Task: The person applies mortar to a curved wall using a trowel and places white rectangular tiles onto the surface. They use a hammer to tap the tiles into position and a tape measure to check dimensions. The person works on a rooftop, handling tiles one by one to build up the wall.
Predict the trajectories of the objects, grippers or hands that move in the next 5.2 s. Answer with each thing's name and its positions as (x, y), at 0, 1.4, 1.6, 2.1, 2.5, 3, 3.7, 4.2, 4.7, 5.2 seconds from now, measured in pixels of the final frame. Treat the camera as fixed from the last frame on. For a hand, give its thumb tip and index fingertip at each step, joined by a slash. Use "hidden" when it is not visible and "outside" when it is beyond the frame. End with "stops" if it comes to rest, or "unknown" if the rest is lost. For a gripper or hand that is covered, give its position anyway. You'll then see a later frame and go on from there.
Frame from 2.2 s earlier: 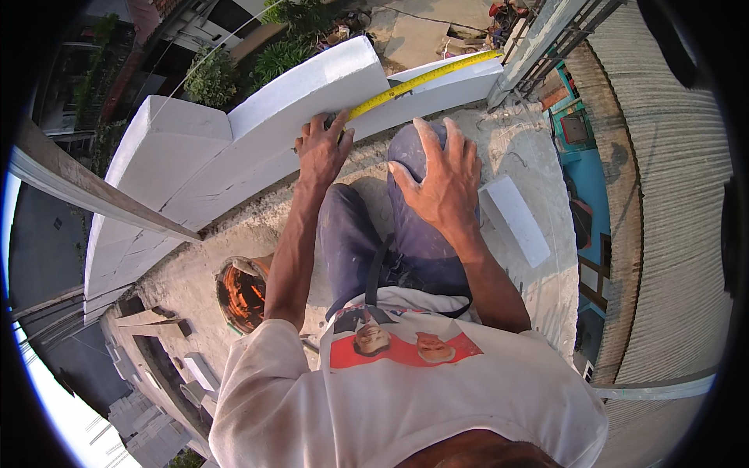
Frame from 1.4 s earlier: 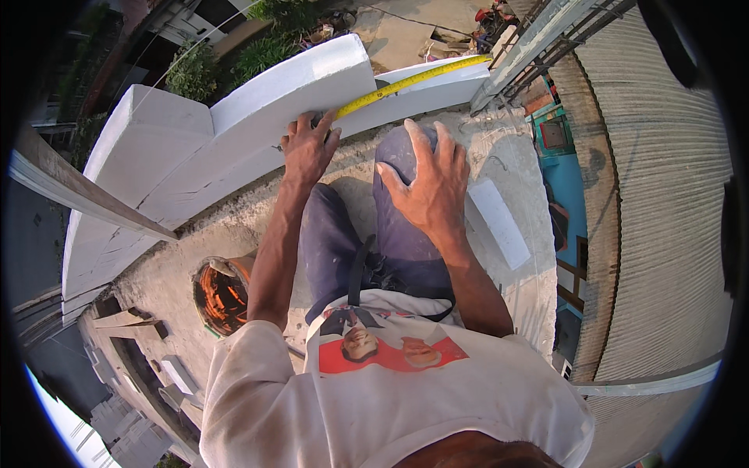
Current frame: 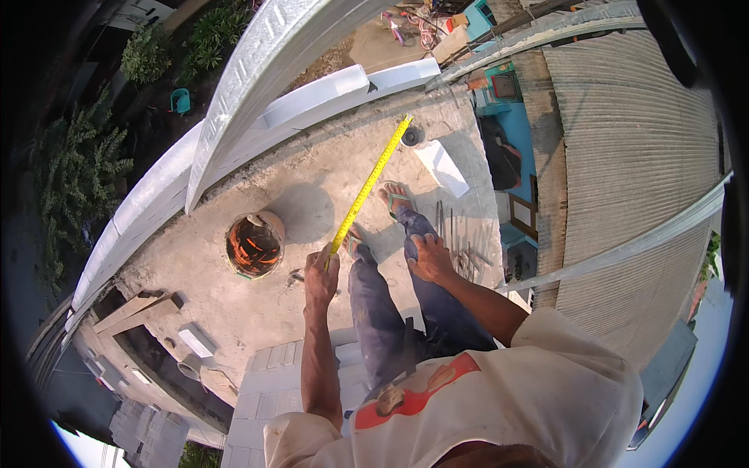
yellow tape measure: (326, 257) (338, 110) (335, 111) (354, 229) (335, 332) (420, 364) (389, 388) (340, 391) (338, 387) (357, 429)
left hand: (336, 258)/(330, 245) (350, 121)/(346, 104) (347, 122)/(344, 105) (355, 222)/(353, 218) (342, 321)/(341, 315) (403, 358)/(409, 350) (386, 391)/(384, 383) (348, 391)/(346, 385) (345, 386)/(343, 383) (360, 429)/(359, 423)
right hand: (412, 260)/(415, 237) (426, 284)/(430, 270) (425, 284)/(429, 268) (416, 271)/(422, 256) (423, 277)/(413, 255) (422, 197)/(423, 202) (334, 347)/(322, 331) (325, 368)/(320, 354) (308, 348)/(304, 333) (310, 351)/(307, 340)

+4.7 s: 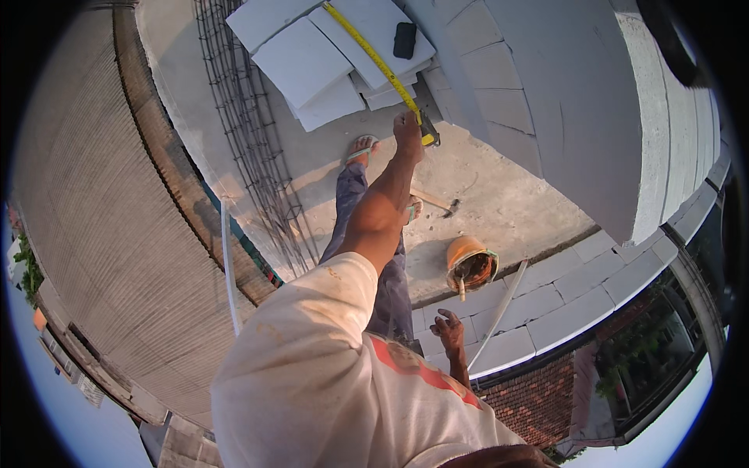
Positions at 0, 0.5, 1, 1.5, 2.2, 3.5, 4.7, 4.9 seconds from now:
yellow tape measure: (426, 129) (402, 181) (658, 181) (680, 154) stops
black phone: (404, 40) (404, 40) (404, 40) (404, 40) (404, 40) (322, 52) (399, 223) (399, 223)
left hand: (412, 110)/(414, 111) (392, 153)/(392, 133) (642, 180)/(682, 113) (622, 146)/(649, 114) (385, 129)/(375, 103) (324, 61)/(300, 42) (359, 268)/(382, 241) (383, 281)/(400, 261)
right hand: (435, 318)/(437, 311) (440, 292)/(441, 283) (454, 294)/(457, 287) (412, 314)/(415, 308) (370, 322)/(373, 314) (351, 311)/(368, 304) (358, 314)/(366, 311) (358, 311)/(363, 307)

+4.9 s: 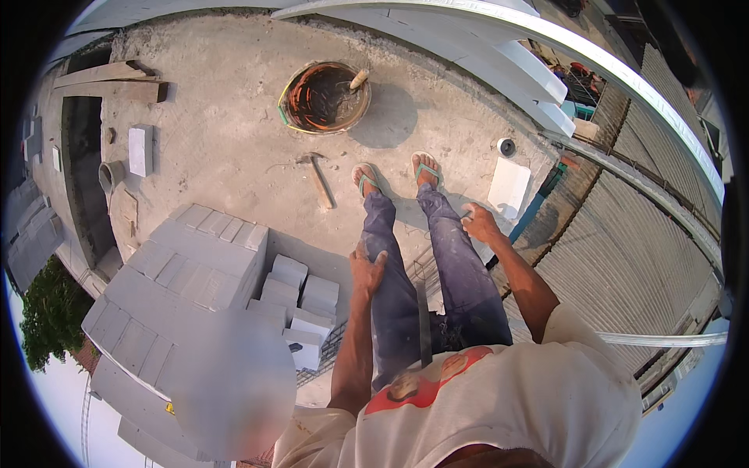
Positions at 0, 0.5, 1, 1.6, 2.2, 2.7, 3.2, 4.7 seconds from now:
orange mortar bucket: (326, 97) (326, 97) (367, 89) (448, 108) (448, 114) (446, 109) (449, 103) (450, 103)
wooden-handled trowel: (355, 83) (355, 83) (355, 83) (452, 113) (452, 121) (446, 133) (504, 146) (512, 137)
left hand: (384, 254)/(359, 240) (291, 141)/(292, 154) (310, 87)/(322, 88) (459, 70)/(444, 69) (462, 77)/(454, 72) (458, 70)/(449, 67) (445, 57)/(436, 64) (454, 59)/(443, 63)
right hand: (462, 222)/(463, 204) (368, 98)/(377, 98) (426, 86)/(410, 93) (454, 118)/(459, 110) (458, 133)/(458, 129) (453, 148)/(453, 136) (501, 152)/(501, 154) (496, 145)/(509, 140)

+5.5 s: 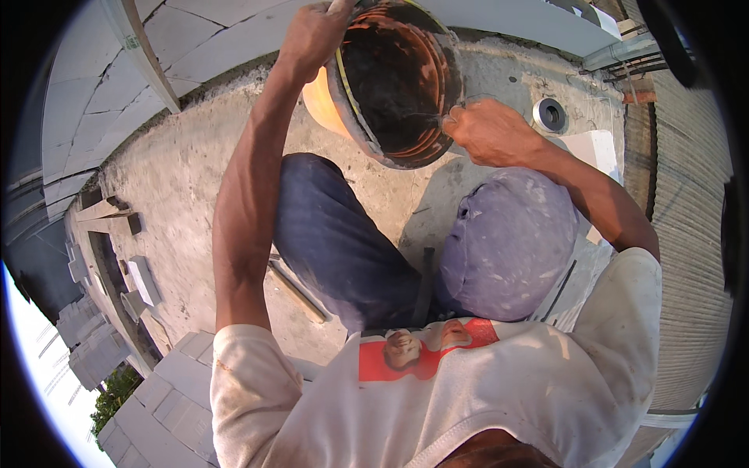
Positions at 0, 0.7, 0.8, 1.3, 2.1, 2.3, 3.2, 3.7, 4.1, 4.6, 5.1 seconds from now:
orange mortar bucket: (386, 84) (404, 75) (405, 74) (403, 74) (387, 80) (386, 84) (405, 75) (415, 73) (423, 73) (423, 72) (398, 71)
wooden-handled trowel: (438, 118) (557, 68) (581, 54) (599, 50) (446, 95) (421, 90) (457, 114) (520, 14) outside outside (394, 93)
left hand: outside/(355, 4) outside/(329, 22) outside/(329, 22) outside/(328, 22) outside/(344, 18) outside/(352, 22) outside/(329, 19) outside/(322, 20) outside/(326, 17) outside/(326, 17) (286, 9)/(302, 27)
right hand: (466, 138)/(462, 130) (554, 84)/(555, 87) (584, 60)/(575, 64) (611, 49)/(600, 56) (468, 115)/(468, 104) (444, 107)/(436, 96) (484, 135)/(483, 131) (536, 34)/(537, 34) (516, 5)/(526, 6) (490, 6)/(511, 2) (436, 122)/(434, 104)

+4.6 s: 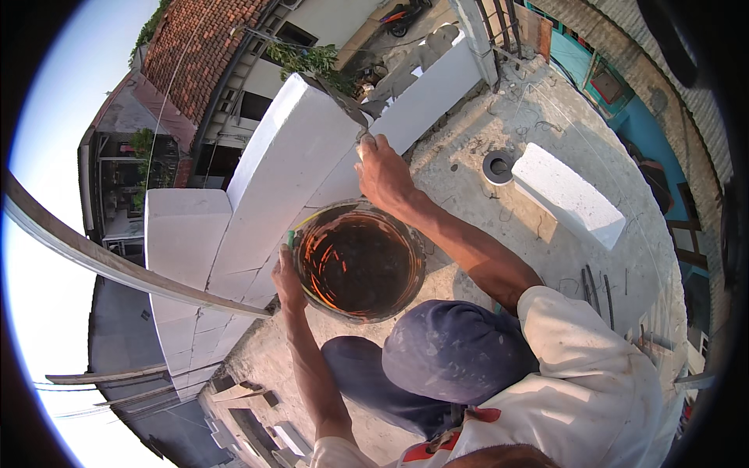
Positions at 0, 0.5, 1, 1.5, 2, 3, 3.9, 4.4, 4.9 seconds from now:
orange mortar bucket: (357, 262) (348, 268) (333, 304) stops
wooden-handled trowel: (362, 126) (374, 265) (349, 279) (349, 279) (349, 279) (349, 279) (349, 279) (349, 279) hidden
left hand: (281, 247)/(300, 250) (276, 261)/(296, 260) (306, 330)/(328, 328) outside/(429, 454) outside outside outside outside unknown
right hand: (360, 169)/(366, 148) (388, 285)/(384, 271) (394, 340)/(384, 327) (496, 341)/(475, 301) (465, 458)/(447, 419) outside unknown

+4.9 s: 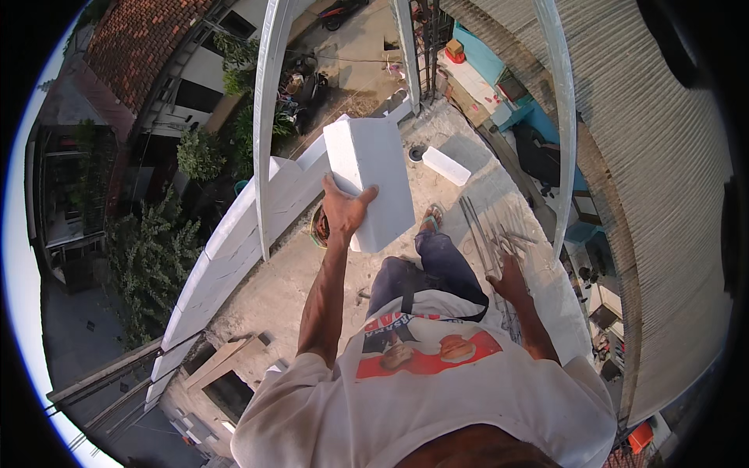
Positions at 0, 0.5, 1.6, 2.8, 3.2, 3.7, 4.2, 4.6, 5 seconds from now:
white rectangular block: (370, 179) (371, 130) (365, 84) (377, 99) (378, 99) (377, 101) (377, 102) (379, 99) (378, 85)
left hand: (373, 189)/(336, 174) (372, 141)/(343, 116) (363, 86)/(352, 67) (380, 106)/(373, 86) (380, 110)/(373, 91) (380, 112)/(373, 93) (381, 113)/(373, 90) (385, 105)/(376, 87) (366, 77)/(357, 66)
right hand: (488, 279)/(502, 253) (474, 303)/(483, 293) (422, 279)/(427, 278) (417, 271)/(420, 274) (417, 271)/(421, 274) (417, 269)/(421, 272) (418, 266)/(423, 272) (404, 264)/(425, 247) (419, 261)/(426, 246)

